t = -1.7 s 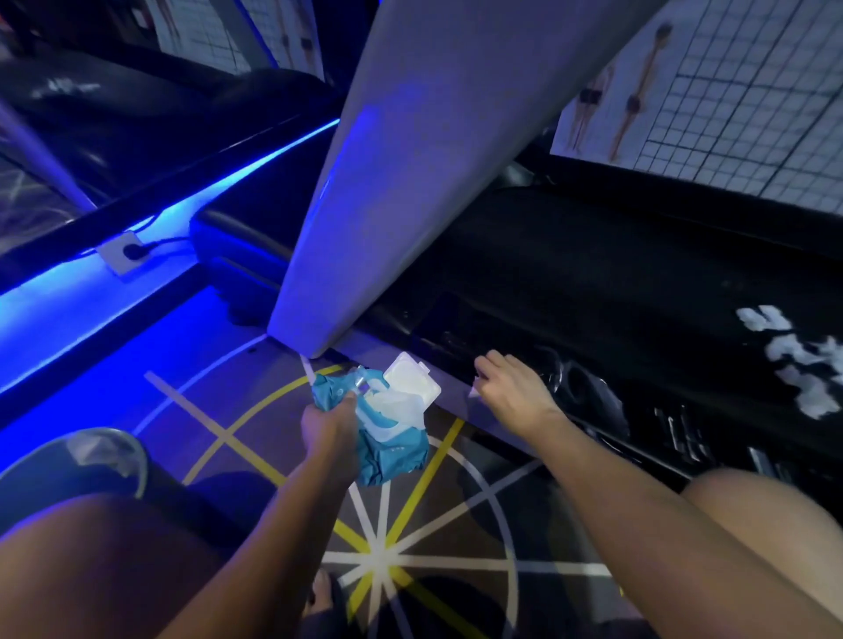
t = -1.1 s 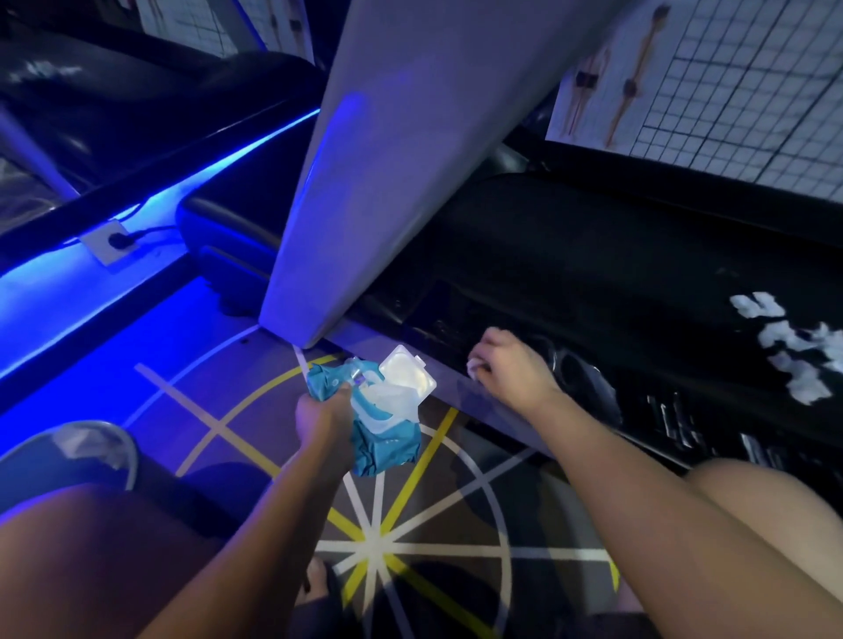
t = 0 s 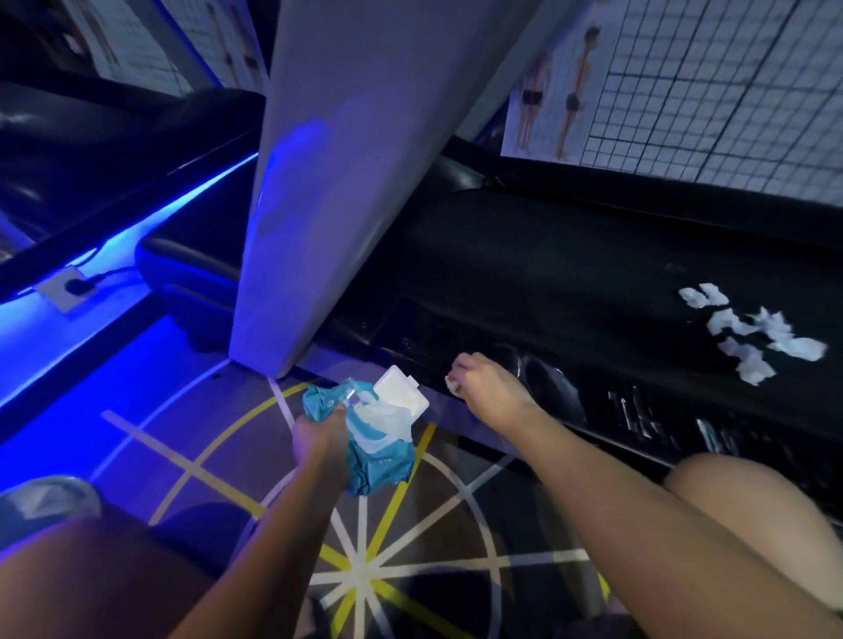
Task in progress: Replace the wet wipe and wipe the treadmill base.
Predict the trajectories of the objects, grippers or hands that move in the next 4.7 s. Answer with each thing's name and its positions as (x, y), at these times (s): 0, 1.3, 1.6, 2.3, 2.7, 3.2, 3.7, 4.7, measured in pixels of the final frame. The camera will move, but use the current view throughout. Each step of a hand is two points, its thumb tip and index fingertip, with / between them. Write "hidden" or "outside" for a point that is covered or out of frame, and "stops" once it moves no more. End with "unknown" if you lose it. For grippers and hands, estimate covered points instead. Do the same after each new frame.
teal wet wipe pack: (369, 433) (386, 438) (377, 440) (374, 432) (366, 430) (369, 433) (371, 430) (383, 424)
crumpled white wet wipe: (452, 383) (470, 380) (449, 375) (458, 378) (453, 380) (475, 392) (454, 389) (458, 383)
left hand: (342, 403)/(332, 413) (366, 402)/(359, 411) (354, 411)/(346, 415) (353, 405)/(343, 413) (347, 401)/(336, 417) (348, 404)/(332, 411) (347, 402)/(334, 408) (360, 392)/(350, 397)
right hand: (470, 388)/(463, 394) (465, 409)/(459, 390) (444, 419)/(436, 392) (457, 424)/(457, 385) (455, 422)/(453, 396) (490, 425)/(495, 397) (458, 408)/(462, 404) (470, 390)/(461, 393)

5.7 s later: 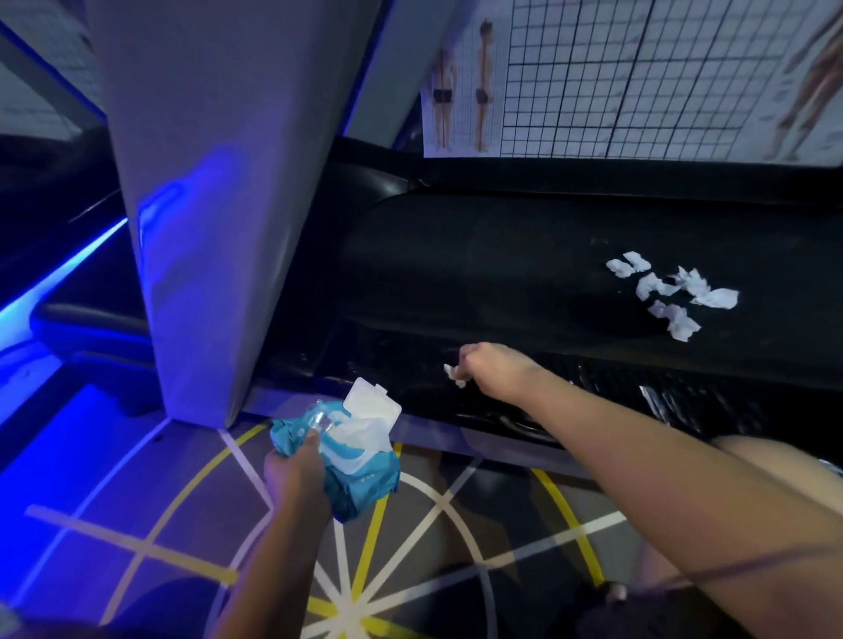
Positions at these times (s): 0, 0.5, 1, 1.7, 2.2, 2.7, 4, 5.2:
teal wet wipe pack: (345, 455) (353, 452) (351, 455) (364, 454) (358, 453) (382, 441) (393, 435) (392, 435)
crumpled white wet wipe: (456, 374) (458, 337) (448, 352) (464, 333) (443, 348) (491, 400) (516, 390) (510, 387)
left hand: (317, 426)/(303, 434) (326, 428)/(318, 432) (320, 432)/(313, 436) (334, 432)/(333, 437) (328, 429)/(332, 431) (355, 417)/(352, 420) (367, 416)/(365, 414) (370, 413)/(366, 414)
right hand: (462, 378)/(468, 381) (481, 335)/(468, 336) (467, 361)/(457, 370) (477, 333)/(470, 332) (459, 348)/(454, 351) (501, 399)/(494, 404) (520, 385)/(522, 402) (529, 388)/(520, 386)

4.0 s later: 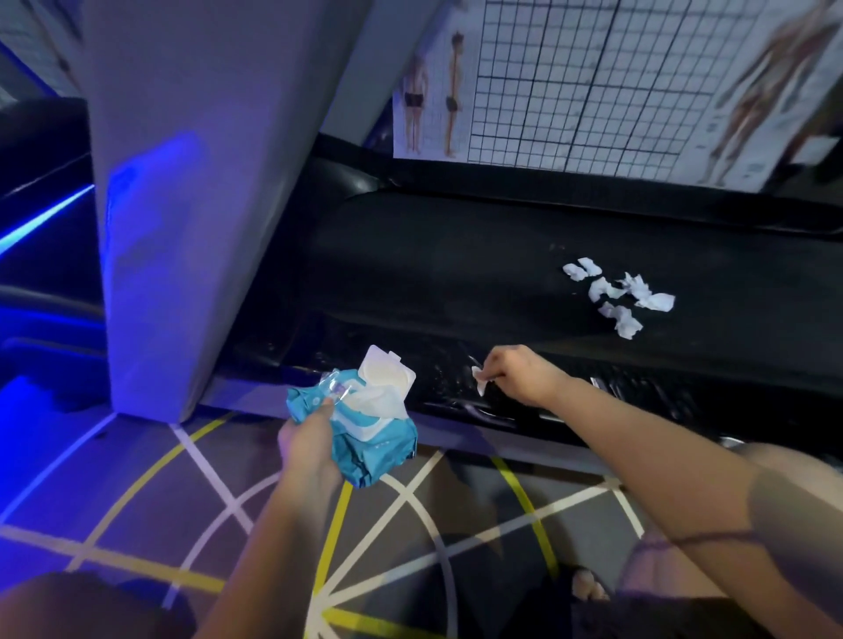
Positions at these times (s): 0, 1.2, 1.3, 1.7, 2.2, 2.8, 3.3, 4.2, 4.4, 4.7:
teal wet wipe pack: (361, 422) (361, 422) (359, 421) (354, 423) (368, 420) (328, 431) (338, 428) (303, 415) (299, 411) (271, 424)
crumpled white wet wipe: (479, 379) (474, 376) (479, 349) (474, 359) (481, 419) (476, 353) (467, 405) (462, 409) (462, 396) (428, 360)
left hand: (336, 403)/(334, 401) (340, 399)/(335, 402) (336, 399)/(333, 402) (330, 399)/(326, 403) (344, 395)/(338, 397) (303, 411)/(301, 420) (312, 409)/(312, 418) (279, 392)/(271, 395) (275, 386)/(262, 393) (251, 388)/(236, 402)
right hand: (483, 375)/(485, 391) (492, 378)/(484, 376) (495, 357)/(486, 351) (486, 362)/(485, 369) (501, 418)/(485, 416) (489, 353)/(476, 350) (472, 415)/(469, 408) (462, 416)/(458, 406) (465, 396)/(467, 391) (448, 355)/(432, 361)

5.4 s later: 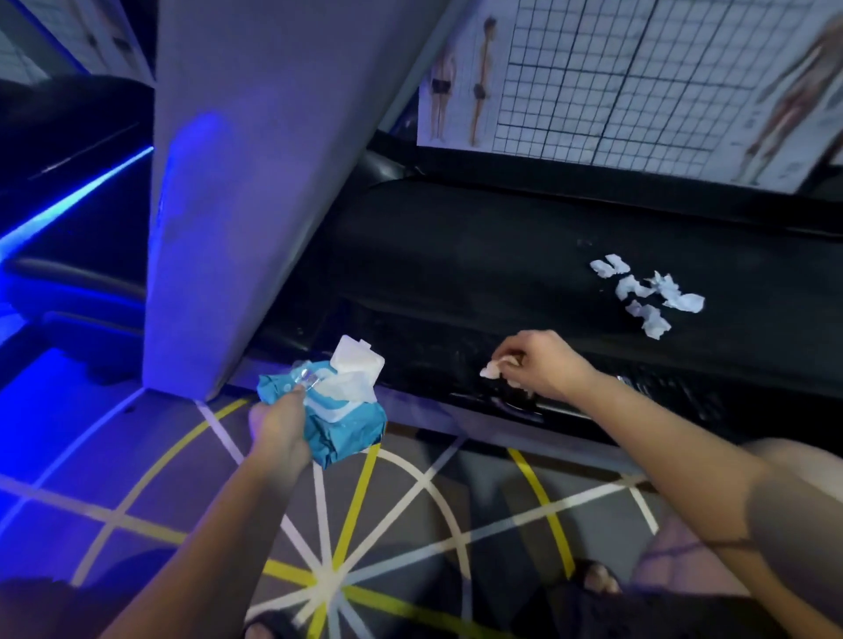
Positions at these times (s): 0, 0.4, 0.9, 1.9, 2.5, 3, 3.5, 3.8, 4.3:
teal wet wipe pack: (332, 408) (339, 426) (333, 436) (372, 421) (386, 422) (376, 417) (385, 409) (380, 413) (397, 407)
crumpled white wet wipe: (494, 369) (465, 420) (458, 403) (508, 403) (526, 413) (533, 415) (580, 411) (520, 415) (582, 417)
left hand: (307, 383)/(311, 387) (310, 402)/(308, 407) (308, 409)/(303, 419) (351, 394)/(338, 396) (363, 396)/(349, 401) (355, 392)/(340, 394) (363, 384)/(346, 382) (358, 384)/(340, 384) (375, 377)/(359, 375)
right hand: (502, 363)/(498, 365) (470, 423)/(461, 424) (458, 402)/(455, 393) (498, 417)/(494, 407) (518, 435)/(512, 428) (526, 427)/(523, 429) (577, 424)/(574, 418) (508, 434)/(505, 418) (565, 426)/(569, 420)

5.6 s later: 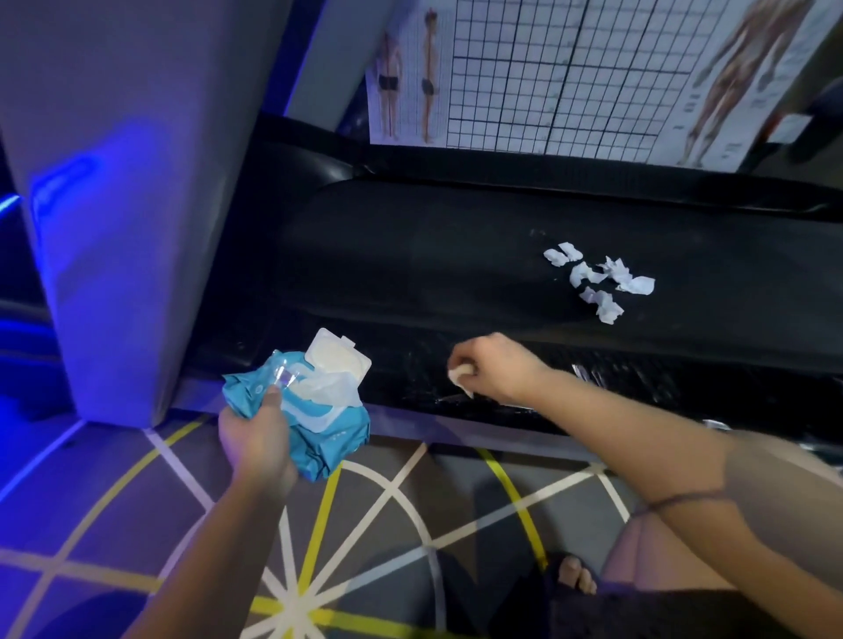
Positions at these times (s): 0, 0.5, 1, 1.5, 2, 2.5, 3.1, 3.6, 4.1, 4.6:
teal wet wipe pack: (307, 410) (302, 416) (322, 407) (308, 413) (378, 392) (365, 361) (361, 389) (329, 392) (264, 455) (221, 488)
crumpled white wet wipe: (461, 377) (475, 375) (488, 374) (446, 380) (595, 283) (604, 282) stops
fresh white wet wipe: hidden hidden hidden hidden hidden (396, 350) (382, 347) (351, 325) (402, 291) (309, 336)
left hand: (273, 387)/(260, 387) (271, 392)/(258, 395) (296, 382)/(290, 380) (276, 387)/(272, 387) (352, 365)/(351, 364) (346, 321)/(350, 331) (347, 348)/(357, 342) (314, 360)/(315, 355) (258, 419)/(246, 424) (208, 455)/(201, 451)
right hand: (469, 377)/(457, 380) (435, 399)/(426, 402) (488, 382)/(481, 380) (450, 379)/(450, 388) (567, 318)/(569, 290) (415, 278)/(418, 272) (365, 326)/(379, 338) (365, 273)/(372, 289) (407, 255)/(417, 263) (276, 357)/(294, 354)

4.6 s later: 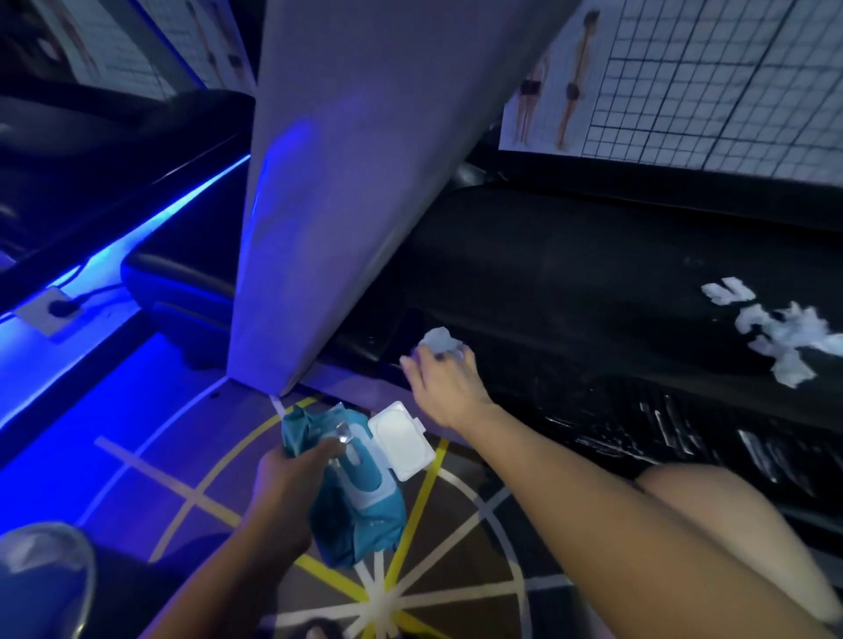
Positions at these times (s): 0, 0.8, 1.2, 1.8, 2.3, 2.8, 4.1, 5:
teal wet wipe pack: (352, 480) (364, 454) (349, 449) (399, 431) (388, 435) (434, 406) (389, 417) (365, 419)
fresh white wet wipe: (440, 344) (534, 365) (468, 346) (591, 377) (594, 377) (614, 400) (542, 397) (456, 401)
left hand: (344, 445)/(338, 440) (355, 423)/(353, 417) (342, 417)/(335, 413) (397, 401)/(387, 397) (386, 406)/(375, 401) (432, 379)/(424, 374) (390, 391)/(380, 384) (367, 391)/(354, 387)
right hand: (408, 360)/(422, 359) (460, 368)/(508, 350) (402, 364)/(437, 338) (505, 365)/(559, 359) (522, 360)/(566, 356) (602, 425)/(588, 399) (559, 447)/(539, 416) (469, 436)/(460, 426)

